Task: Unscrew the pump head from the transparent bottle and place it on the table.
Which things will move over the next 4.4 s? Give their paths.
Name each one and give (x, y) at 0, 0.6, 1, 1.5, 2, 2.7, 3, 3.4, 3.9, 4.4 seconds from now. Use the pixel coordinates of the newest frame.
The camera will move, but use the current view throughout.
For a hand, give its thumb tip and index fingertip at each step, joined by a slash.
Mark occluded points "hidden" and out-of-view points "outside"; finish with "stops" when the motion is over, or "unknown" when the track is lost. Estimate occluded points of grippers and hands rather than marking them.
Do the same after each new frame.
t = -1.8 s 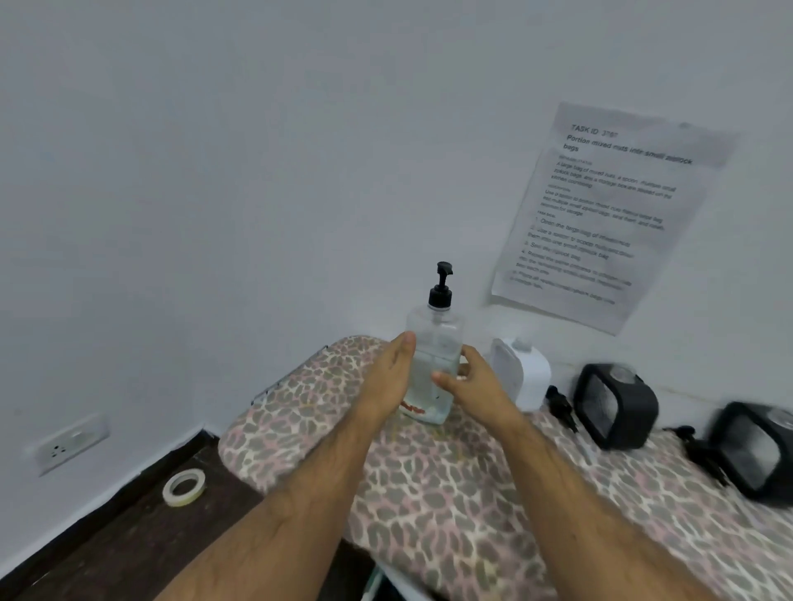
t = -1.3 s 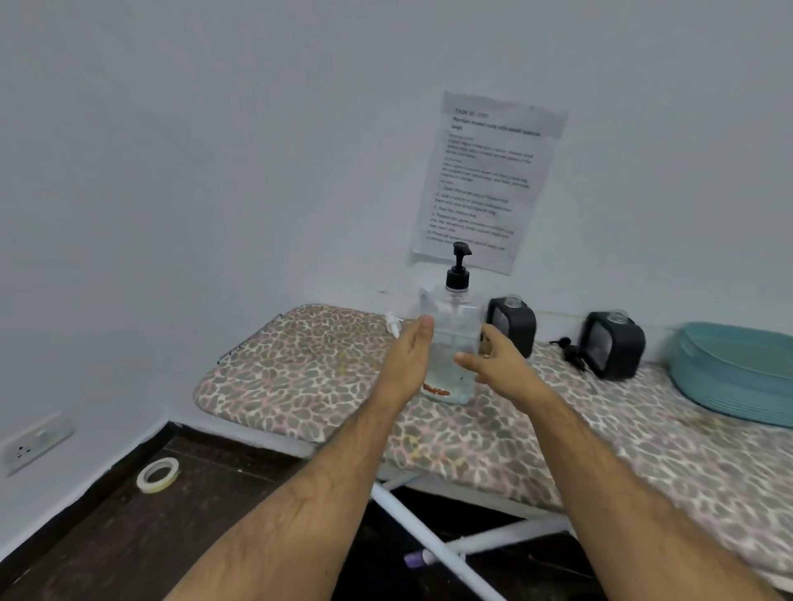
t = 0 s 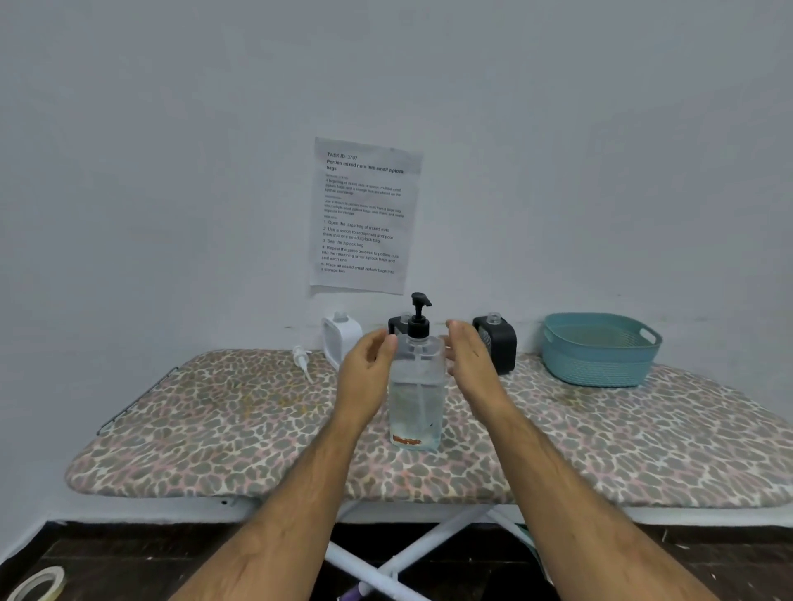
left hand: (394, 336)/(389, 327) (420, 324)/(432, 314) (423, 327)/(430, 317) (427, 325)/(433, 316) (437, 328)/(417, 314) (428, 342)/(413, 306) (410, 338)/(407, 308) (425, 340)/(416, 313) (413, 336)/(413, 314) (434, 336)/(423, 305)
right hand: (450, 318)/(436, 323) (440, 336)/(417, 346) (442, 340)/(422, 354) (447, 343)/(423, 354) (447, 345)/(426, 358) (448, 344)/(423, 351) stops

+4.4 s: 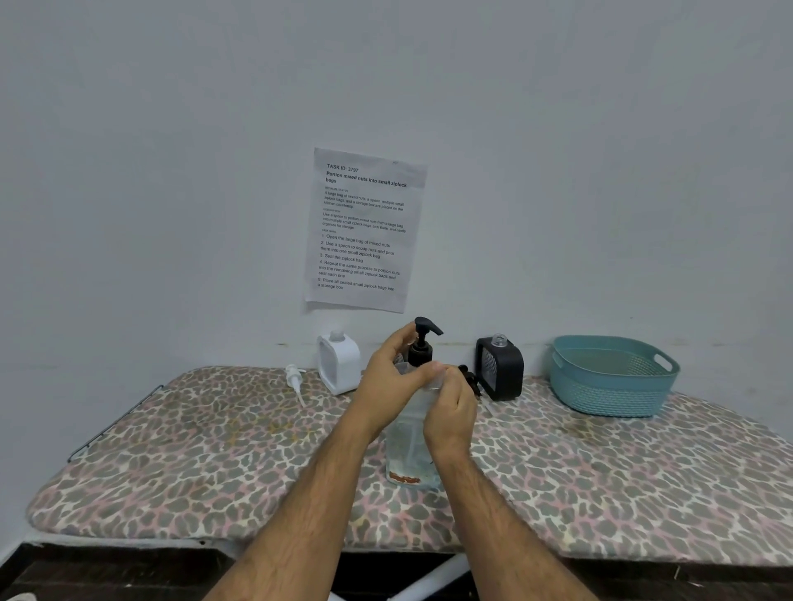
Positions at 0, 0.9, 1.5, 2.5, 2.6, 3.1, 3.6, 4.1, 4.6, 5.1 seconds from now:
black pump head with long tube: (420, 347) (422, 344) (422, 346) (411, 296) (406, 287) (375, 238) (375, 234) (381, 239) (341, 231) (282, 247)
left hand: (437, 364)/(426, 328) (425, 363)/(416, 325) (429, 364)/(427, 343) (426, 313)/(416, 298) (422, 302)/(414, 288) (391, 253)/(385, 238) (388, 248)/(386, 233) (393, 256)/(389, 237) (357, 243)/(351, 229) (300, 250)/(297, 244)
right hand: (453, 371)/(426, 378) (454, 372)/(427, 380) (454, 373)/(428, 383) (452, 369)/(426, 380) (453, 369)/(427, 381) (452, 366)/(426, 371) (453, 371)/(427, 380) (454, 371)/(427, 382) (453, 370)/(426, 381) (450, 363)/(436, 350)

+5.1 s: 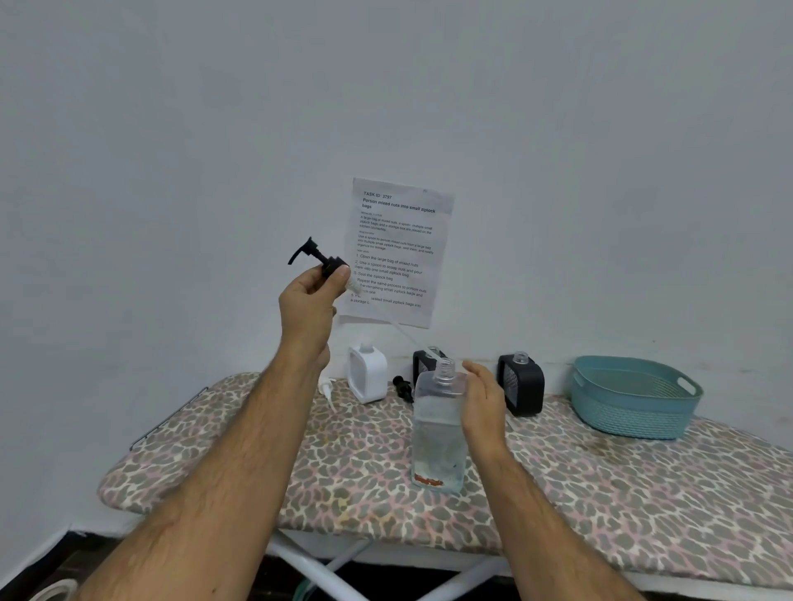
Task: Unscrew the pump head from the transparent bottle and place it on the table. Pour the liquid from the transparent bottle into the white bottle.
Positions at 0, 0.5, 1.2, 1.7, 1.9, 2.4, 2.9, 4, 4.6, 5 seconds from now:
transparent plastic bottle: (439, 431) (420, 426) stops
black pump head with long tube: (331, 265) (259, 307) (205, 410) (224, 417) (227, 415) (227, 426) stops
white square bottle: (367, 373) (367, 373) (367, 373) (367, 373) (367, 373) (361, 368) (366, 371) (359, 449) (367, 440) (368, 438)
left hand: (345, 268)/(342, 263) (274, 308)/(275, 309) (229, 407)/(212, 426) (240, 416)/(226, 436) (241, 404)/(230, 410) (334, 374)/(327, 371) (341, 379)/(333, 374) (354, 446)/(339, 424) (370, 436)/(343, 418) (375, 448)/(352, 420)
right hand: (474, 374)/(460, 362) (410, 350)/(402, 334) (312, 451)/(318, 439) (302, 461)/(315, 443) (307, 460)/(320, 445) (357, 387)/(381, 375) (362, 383)/(382, 380) (381, 452)/(378, 424) (418, 453)/(416, 451) (438, 435)/(477, 415)

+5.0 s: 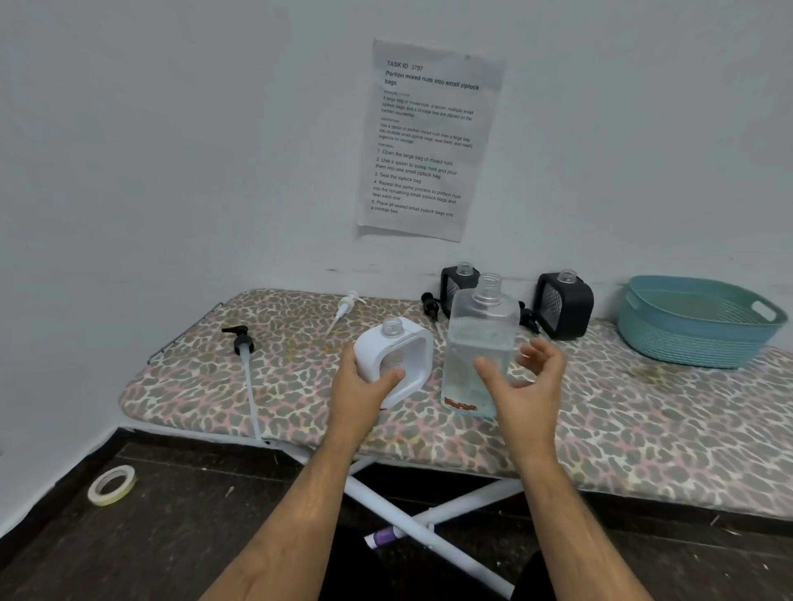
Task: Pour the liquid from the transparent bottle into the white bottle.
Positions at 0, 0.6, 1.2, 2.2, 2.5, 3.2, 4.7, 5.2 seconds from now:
transparent plastic bottle: (478, 351) (477, 348) (464, 363) (477, 378) (478, 378) (482, 374) (483, 365) (480, 366)
right hand: (475, 361)/(521, 339) (449, 375)/(482, 332) (446, 394)/(472, 342) (462, 403)/(470, 345) (465, 403)/(469, 341) (467, 395)/(479, 329) (462, 387)/(476, 321) (461, 387)/(476, 327)

